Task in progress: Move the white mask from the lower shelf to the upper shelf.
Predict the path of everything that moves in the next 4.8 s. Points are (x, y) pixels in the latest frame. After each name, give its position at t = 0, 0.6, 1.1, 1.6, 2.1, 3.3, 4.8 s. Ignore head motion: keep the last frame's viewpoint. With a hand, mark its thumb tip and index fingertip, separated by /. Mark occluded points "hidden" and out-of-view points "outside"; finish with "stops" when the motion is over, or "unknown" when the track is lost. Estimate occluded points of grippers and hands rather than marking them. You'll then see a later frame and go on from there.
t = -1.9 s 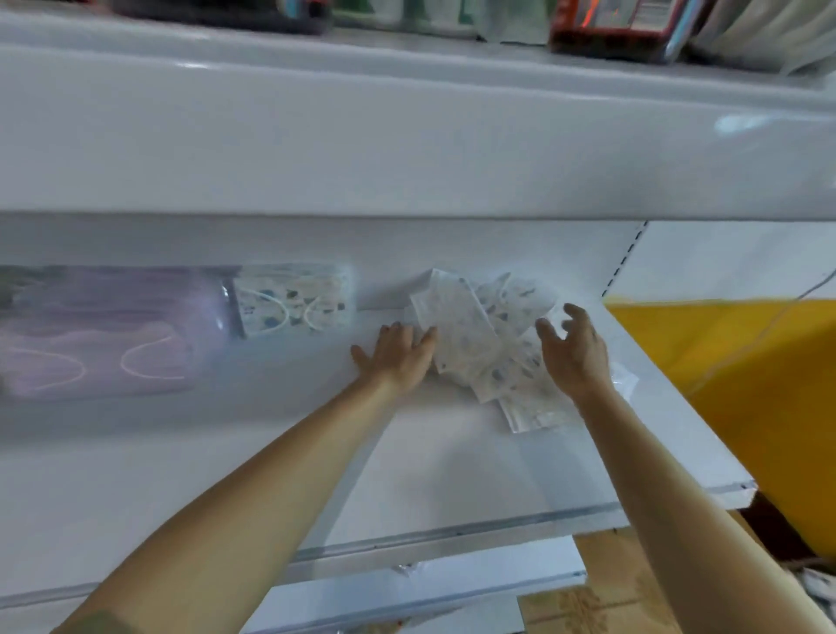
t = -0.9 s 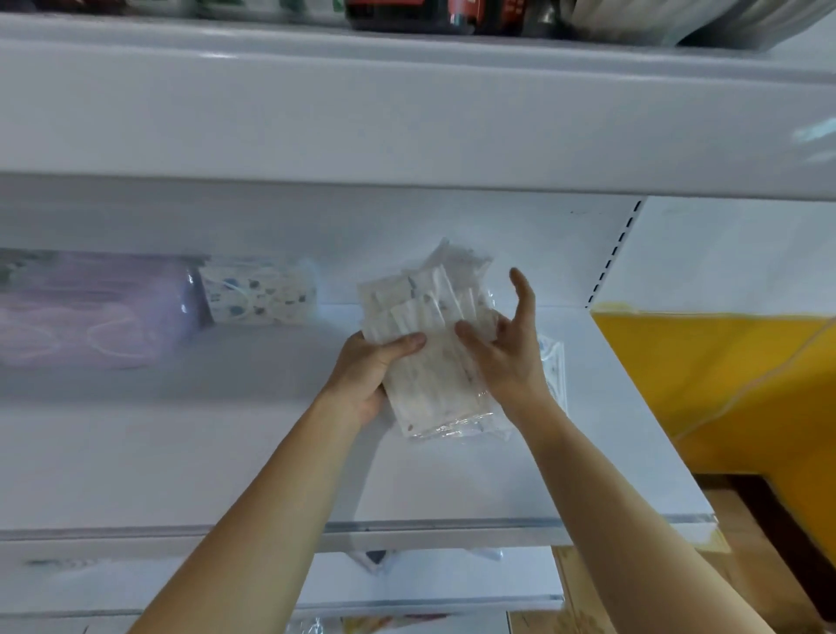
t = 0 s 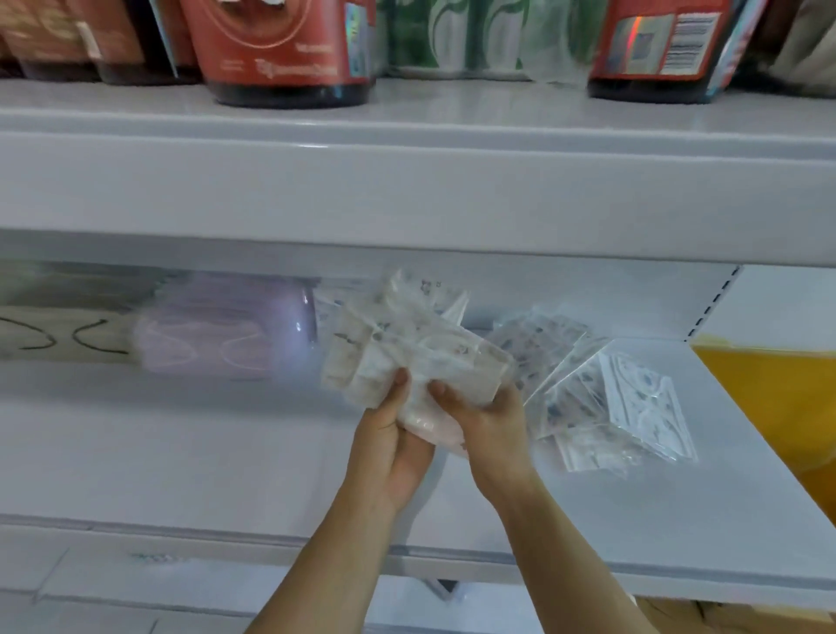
bunch of white wrapped masks: (411, 356) (324, 396) (346, 394) (343, 401) (342, 406) (386, 326) (358, 323)
left hand: (409, 374)/(425, 355) (316, 332)/(329, 331) (283, 372)/(312, 361) (307, 424)/(305, 378) (306, 423)/(311, 387) (304, 395)/(305, 345) (492, 370)/(480, 347)
right hand: (438, 384)/(442, 358) (363, 395)/(366, 360) (381, 392)/(423, 371) (352, 424)/(387, 371) (387, 429)/(384, 382) (412, 338)/(421, 318) (635, 406)/(647, 392)

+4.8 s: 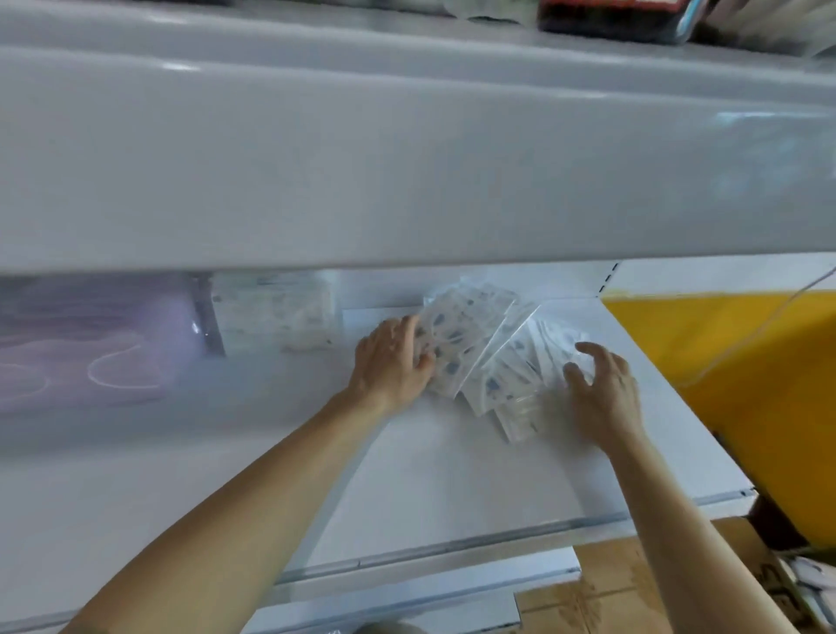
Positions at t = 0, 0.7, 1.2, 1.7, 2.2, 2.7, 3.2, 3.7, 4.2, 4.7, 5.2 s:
bunch of white patterned masks: (473, 337) (480, 346) (497, 356) (492, 358) (509, 364) (489, 336) (442, 336) (315, 386) (290, 378) (283, 393) (279, 391)
left hand: (431, 350)/(414, 326) (504, 349)/(455, 339) (500, 343)/(467, 318) (492, 344)/(471, 329) (501, 363)/(484, 330) (494, 338)/(456, 314) (451, 352)/(432, 325) (321, 419)/(305, 344) (267, 410)/(231, 345) (259, 428)/(215, 343) (184, 371)/(208, 346)
right hand: (566, 368)/(575, 352) (522, 359)/(520, 346) (546, 352)/(551, 329) (489, 351)/(514, 332) (507, 369)/(534, 327) (509, 339)/(531, 272) (465, 339)/(465, 294) (358, 368)/(276, 327) (322, 414)/(353, 317) (324, 404)/(343, 356) (317, 406)/(354, 352)

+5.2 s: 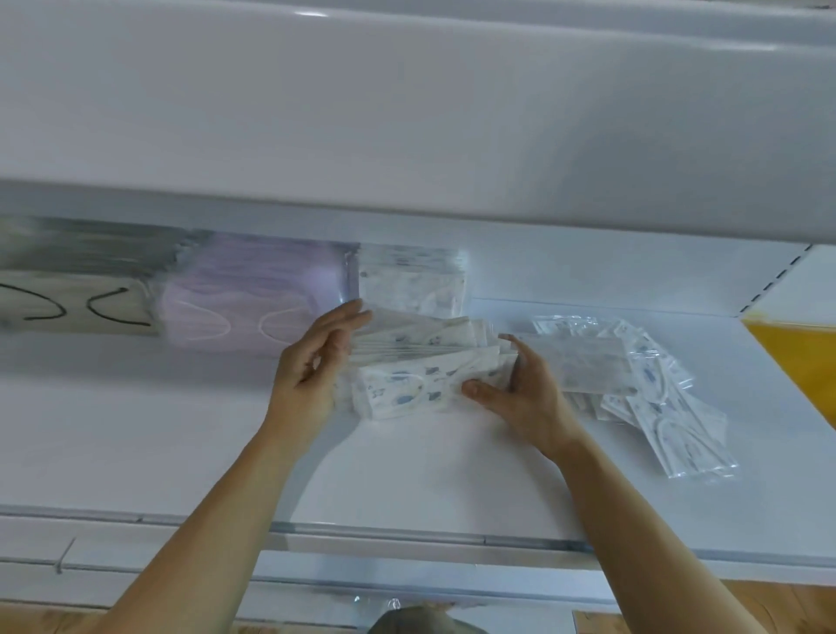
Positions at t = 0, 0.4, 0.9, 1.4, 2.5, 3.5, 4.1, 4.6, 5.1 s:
bunch of white patterned masks: (421, 366) (428, 372) (424, 374) (426, 367) (400, 319) (403, 326) stops
bunch of white patterned masks: (634, 386) (634, 386) (634, 386) (634, 386) (634, 386) (588, 374) (614, 384) (584, 364) (590, 357)
left hand: (348, 335)/(371, 315) (409, 411)/(356, 291) (399, 406)/(380, 347) (369, 381)/(370, 333) (384, 391)/(387, 370) (566, 395)/(574, 334) (632, 367)/(623, 337) (612, 337)/(595, 343) (625, 383)/(595, 351)
right hand: (455, 385)/(481, 339) (459, 397)/(460, 360) (455, 397)/(456, 333) (455, 393)/(470, 347) (442, 281)/(470, 273) (676, 359)/(658, 350) (747, 370)/(722, 359) (676, 373)/(662, 348) (684, 385)/(677, 352)

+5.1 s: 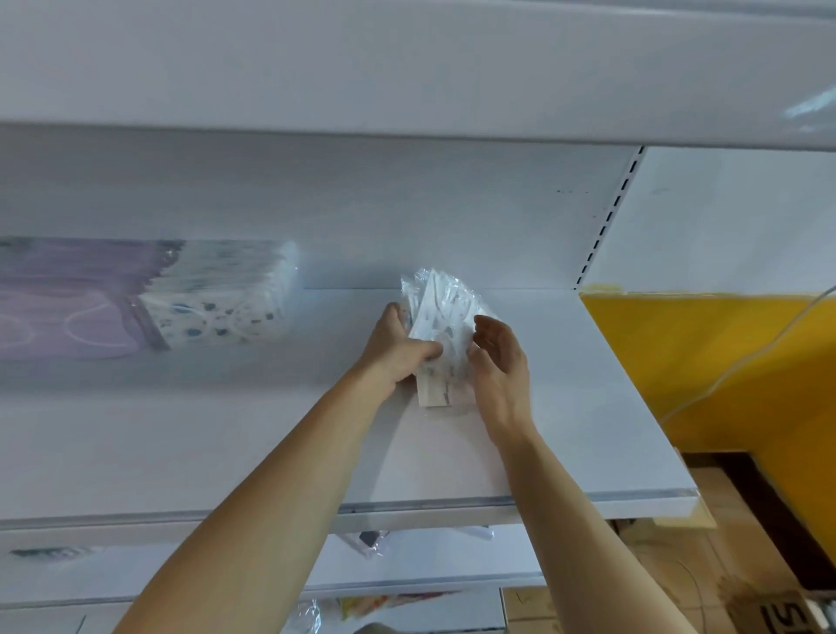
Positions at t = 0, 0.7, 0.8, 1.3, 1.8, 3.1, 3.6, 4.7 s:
bunch of white patterned masks: (441, 337) (380, 369) (378, 369) (355, 381) (375, 373) (308, 377) (219, 339) (205, 333)
left hand: (437, 353)/(415, 326) (358, 371)/(348, 336) (357, 369)/(347, 332) (341, 307)/(350, 337) (307, 359)/(302, 310) (260, 393)/(261, 350) (142, 344)/(132, 325) (190, 402)/(196, 389)
right hand: (473, 348)/(476, 319) (422, 388)/(439, 330) (416, 386)/(431, 329) (403, 382)/(416, 324) (423, 363)/(429, 345) (362, 395)/(362, 350) (278, 348)/(289, 323) (308, 254)/(316, 264)

